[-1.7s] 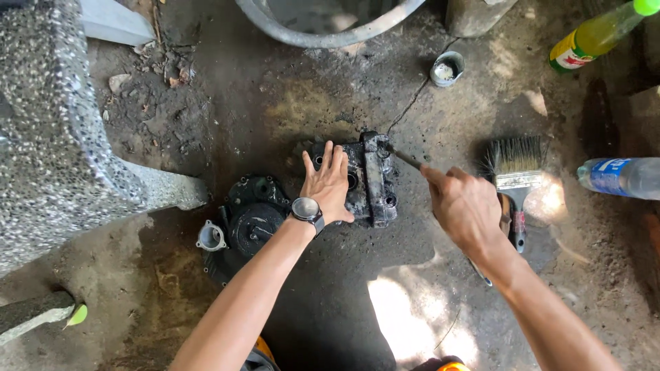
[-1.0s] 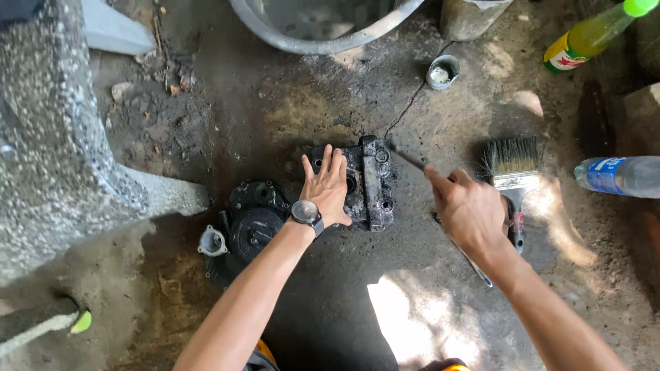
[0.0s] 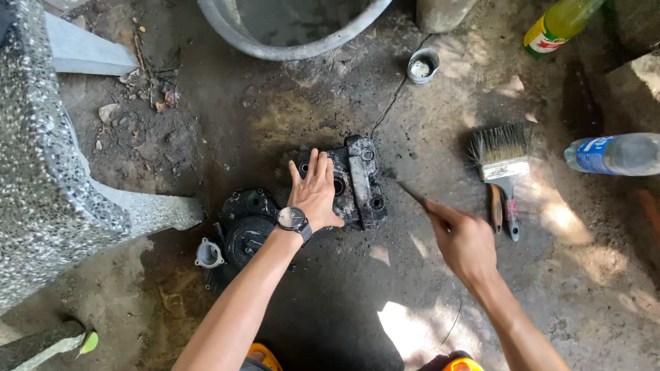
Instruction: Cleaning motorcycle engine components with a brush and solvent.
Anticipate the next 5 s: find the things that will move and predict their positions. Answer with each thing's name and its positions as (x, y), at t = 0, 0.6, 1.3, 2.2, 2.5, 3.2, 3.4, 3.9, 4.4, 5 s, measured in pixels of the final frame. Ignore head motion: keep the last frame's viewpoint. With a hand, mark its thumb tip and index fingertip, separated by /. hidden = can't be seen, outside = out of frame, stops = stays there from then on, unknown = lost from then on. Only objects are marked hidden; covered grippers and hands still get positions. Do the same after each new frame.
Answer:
small wire brush with dark handle: (418, 197) (398, 217) (396, 226) (402, 207) (399, 209) (402, 210) (405, 207) (405, 202) (395, 221) (394, 213)
right hand: (429, 218)/(425, 204) (405, 236)/(404, 223) (403, 245)/(401, 230) (416, 225)/(414, 212) (408, 228)/(406, 217) (412, 223)/(410, 213) (417, 215)/(412, 205) (417, 207)/(412, 203) (409, 237)/(403, 223) (403, 227)/(399, 217)

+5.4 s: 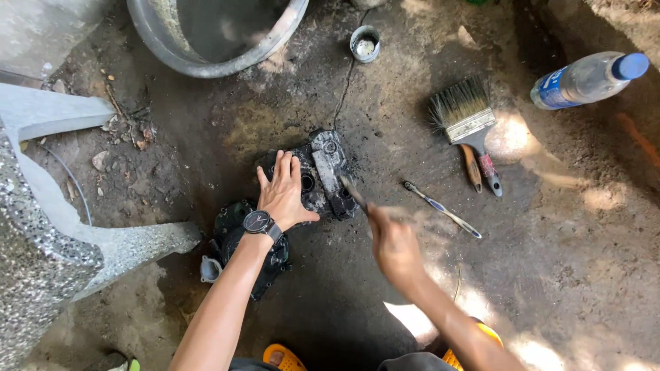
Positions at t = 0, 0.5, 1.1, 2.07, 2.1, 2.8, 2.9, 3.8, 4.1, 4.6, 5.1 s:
small wire brush with dark handle: (362, 204) (373, 204) (371, 202) (378, 209) (377, 206) (375, 202) (374, 195) (367, 188) (366, 180) (362, 174) (360, 164)
right hand: (372, 219)/(369, 208) (384, 226)/(382, 209) (384, 224)/(381, 209) (392, 230)/(387, 219) (391, 229)/(386, 218) (387, 219)/(383, 205) (390, 214)/(383, 198) (377, 204)/(374, 189) (376, 197)/(374, 182) (372, 190)/(370, 176) (370, 184)/(368, 172)

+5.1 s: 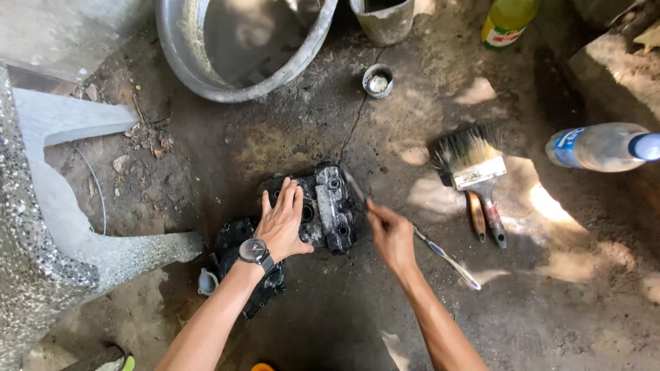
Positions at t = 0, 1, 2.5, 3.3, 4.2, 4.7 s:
small wire brush with dark handle: (362, 197) (360, 211) (361, 194) (362, 190) (352, 203) (353, 191)
right hand: (371, 218)/(369, 205) (365, 231)/(365, 216) (370, 215)/(369, 201) (374, 208)/(371, 196) (368, 222)/(363, 206) (367, 203)/(363, 194)

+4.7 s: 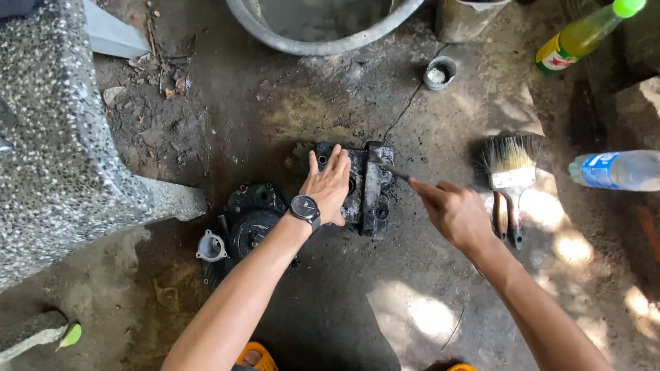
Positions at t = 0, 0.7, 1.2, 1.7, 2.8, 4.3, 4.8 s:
small wire brush with dark handle: (402, 175) (403, 169) (407, 171) (407, 177) (414, 247) (413, 254) (414, 258)
right hand: (417, 189)/(411, 181) (419, 189)/(417, 181) (418, 186)/(416, 180) (423, 191)/(418, 181) (425, 277)/(421, 257) (424, 279)/(420, 262) (423, 284)/(420, 265)

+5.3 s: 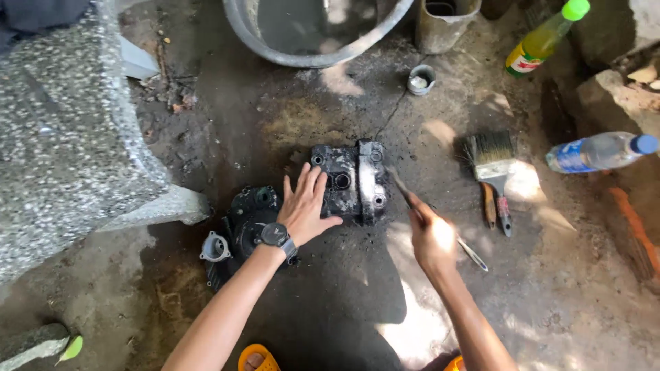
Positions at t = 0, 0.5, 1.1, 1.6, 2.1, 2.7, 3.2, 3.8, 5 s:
small wire brush with dark handle: (404, 191) (403, 205) (395, 199) (403, 217) (372, 234) (366, 238) (357, 233) stops
left hand: (339, 222)/(322, 174) (341, 217)/(327, 156) (339, 217)/(332, 155) (334, 216)/(327, 153) (303, 207)/(287, 190) (304, 254)/(298, 240) (310, 259)/(305, 244) (312, 259)/(308, 245) (314, 264)/(312, 248)
right hand: (412, 213)/(413, 197) (413, 224)/(413, 209) (400, 215)/(402, 203) (411, 238)/(411, 224) (385, 257)/(378, 240) (378, 258)/(369, 241) (374, 256)/(365, 239) (377, 255)/(369, 238) (360, 248)/(365, 232)

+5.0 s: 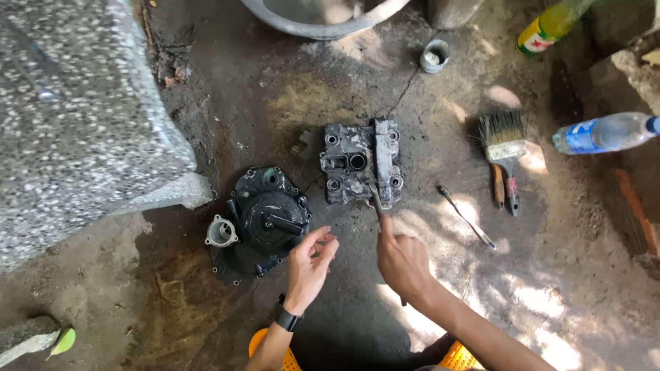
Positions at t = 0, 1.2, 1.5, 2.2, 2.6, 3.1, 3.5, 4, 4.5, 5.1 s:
small wire brush with dark handle: (381, 213) (380, 233) (392, 238) (393, 201) (393, 198) (405, 195) (420, 198) (439, 183) (456, 207) (433, 224)
left hand: (336, 245)/(332, 230) (329, 244)/(325, 228) (329, 243)/(324, 228) (331, 246)/(327, 230) (338, 249)/(335, 232) (342, 246)/(339, 230) (341, 247)/(339, 232) (340, 246)/(335, 231) (318, 202)/(304, 195) (329, 168)/(304, 186)
right hand: (383, 229)/(387, 213) (375, 247)/(382, 227) (404, 260)/(404, 243) (423, 215)/(405, 206) (426, 202)/(408, 194) (434, 210)/(418, 199) (445, 210)/(432, 198) (459, 200)/(456, 187) (466, 229)/(467, 216) (441, 235)/(437, 225)

